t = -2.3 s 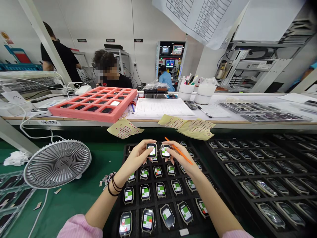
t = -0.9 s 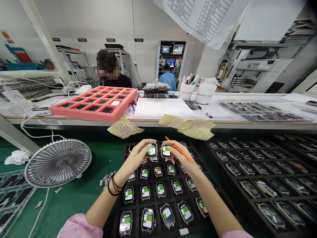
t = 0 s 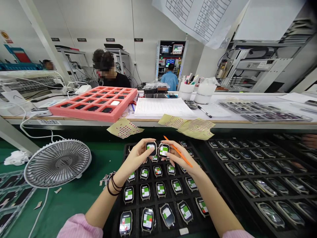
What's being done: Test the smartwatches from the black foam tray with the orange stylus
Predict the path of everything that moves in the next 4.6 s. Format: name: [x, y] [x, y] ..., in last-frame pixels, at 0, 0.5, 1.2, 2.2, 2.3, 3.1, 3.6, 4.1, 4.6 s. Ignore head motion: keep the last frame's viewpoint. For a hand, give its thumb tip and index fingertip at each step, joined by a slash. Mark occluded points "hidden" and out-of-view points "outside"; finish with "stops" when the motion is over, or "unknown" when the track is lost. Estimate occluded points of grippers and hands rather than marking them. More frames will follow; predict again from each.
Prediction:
right hand: [165, 153]/[161, 143] [168, 149]/[162, 143] [167, 150]/[162, 143] [167, 150]/[163, 142] [167, 150]/[164, 142] [168, 146]/[164, 145] [168, 147]/[164, 143] [167, 147]/[164, 144] [166, 149]/[163, 144]

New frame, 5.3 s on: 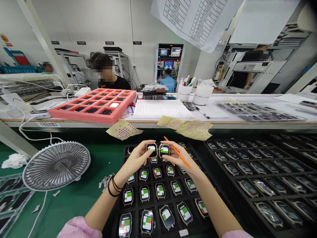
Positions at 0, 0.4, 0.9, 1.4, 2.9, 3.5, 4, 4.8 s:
left hand: [154, 149]/[155, 142] [152, 147]/[156, 146] [154, 148]/[157, 149] [158, 156]/[157, 144] [153, 150]/[153, 139] [154, 148]/[155, 143] [158, 157]/[155, 140] [156, 157]/[155, 142]
right hand: [163, 157]/[161, 144] [165, 150]/[162, 145] [167, 147]/[162, 146] [164, 156]/[161, 144] [164, 153]/[160, 143] [165, 150]/[162, 147] [164, 150]/[161, 146] [161, 154]/[159, 147]

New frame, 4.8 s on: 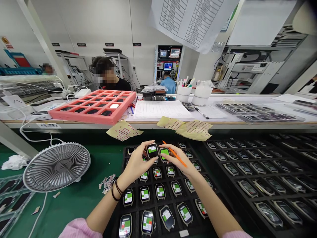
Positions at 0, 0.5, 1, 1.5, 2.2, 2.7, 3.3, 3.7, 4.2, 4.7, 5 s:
orange stylus: [175, 154] [176, 153] [174, 157] [180, 162] [180, 165] [177, 160] [200, 172] [202, 170] [201, 171] [203, 174] [205, 178]
silver smartwatch: [152, 151] [154, 153] [157, 161] [161, 166] [161, 170] [161, 168] [157, 163] [156, 161] [157, 161] [158, 163] [159, 164]
silver smartwatch: [165, 154] [164, 154] [163, 157] [167, 163] [167, 166] [167, 166] [163, 161] [163, 159] [163, 160] [164, 161] [165, 161]
left hand: [156, 157]/[155, 143] [157, 158]/[158, 144] [160, 164]/[164, 153] [159, 166]/[168, 154] [164, 171]/[169, 157] [161, 169]/[167, 156] [155, 167]/[161, 150] [156, 166]/[161, 149] [155, 166]/[161, 149] [156, 167]/[162, 151] [156, 168]/[163, 151]
right hand: [161, 154]/[159, 148] [164, 147]/[159, 147] [161, 159]/[155, 147] [165, 170]/[157, 159] [164, 176]/[155, 160] [166, 161]/[157, 152] [193, 158]/[175, 169] [196, 156]/[178, 168] [196, 157]/[178, 168] [195, 159]/[177, 170] [195, 162]/[177, 173]

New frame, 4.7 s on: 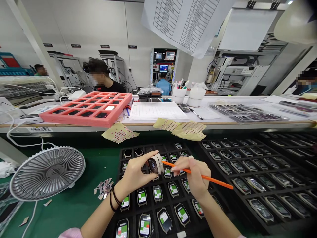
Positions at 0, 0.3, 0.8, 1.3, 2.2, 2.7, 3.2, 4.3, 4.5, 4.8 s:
orange stylus: [198, 175] [200, 178] [198, 178] [197, 177] [203, 178] [203, 181] [208, 173] [183, 160] [184, 158] [179, 159]
silver smartwatch: [154, 165] [155, 166] [155, 166] [155, 167] [155, 168] [156, 168] [158, 172] [148, 154] [148, 151] [149, 157]
silver smartwatch: [160, 163] [162, 163] [161, 163] [161, 164] [162, 165] [162, 166] [165, 168] [167, 153] [167, 152] [164, 154]
left hand: [152, 169]/[158, 152] [153, 170]/[159, 152] [152, 172]/[159, 152] [152, 172]/[160, 153] [153, 173]/[160, 153] [154, 173]/[160, 154] [156, 173]/[162, 156] [155, 160]/[148, 143] [154, 158]/[148, 142] [155, 158]/[155, 149]
right hand: [191, 160]/[173, 172] [191, 163]/[173, 174] [191, 165]/[173, 176] [189, 163]/[172, 175] [193, 164]/[179, 174] [190, 164]/[177, 174] [201, 162]/[179, 168] [168, 152]/[177, 160] [168, 151]/[178, 158] [161, 156]/[174, 158]

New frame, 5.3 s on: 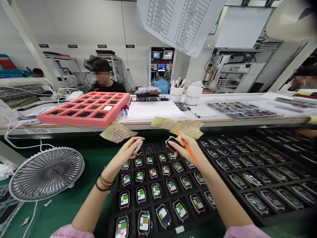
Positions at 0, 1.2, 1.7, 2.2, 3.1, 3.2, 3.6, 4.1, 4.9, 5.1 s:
orange stylus: [187, 147] [159, 146] [178, 140] [175, 142] [166, 150] [166, 151] [169, 146] [165, 148] stops
silver smartwatch: [138, 146] [149, 149] [148, 149] [148, 149] hidden hidden hidden hidden hidden hidden
silver smartwatch: [172, 143] [159, 146] [159, 147] [159, 147] hidden hidden hidden hidden hidden hidden
silver smartwatch: [126, 165] [126, 165] [126, 165] [125, 165] [137, 150] [139, 148] stops
silver smartwatch: [176, 143] [176, 143] [176, 143] [172, 146] [145, 159] [146, 157] [147, 146] stops
left hand: [142, 140]/[145, 140] [147, 148]/[148, 146] [131, 161]/[127, 158] [131, 168]/[129, 160] [141, 142]/[142, 141] [142, 143]/[143, 141] [145, 147]/[146, 142] stops
right hand: [169, 144]/[181, 146] [157, 143]/[158, 142] [174, 140]/[175, 138] unknown

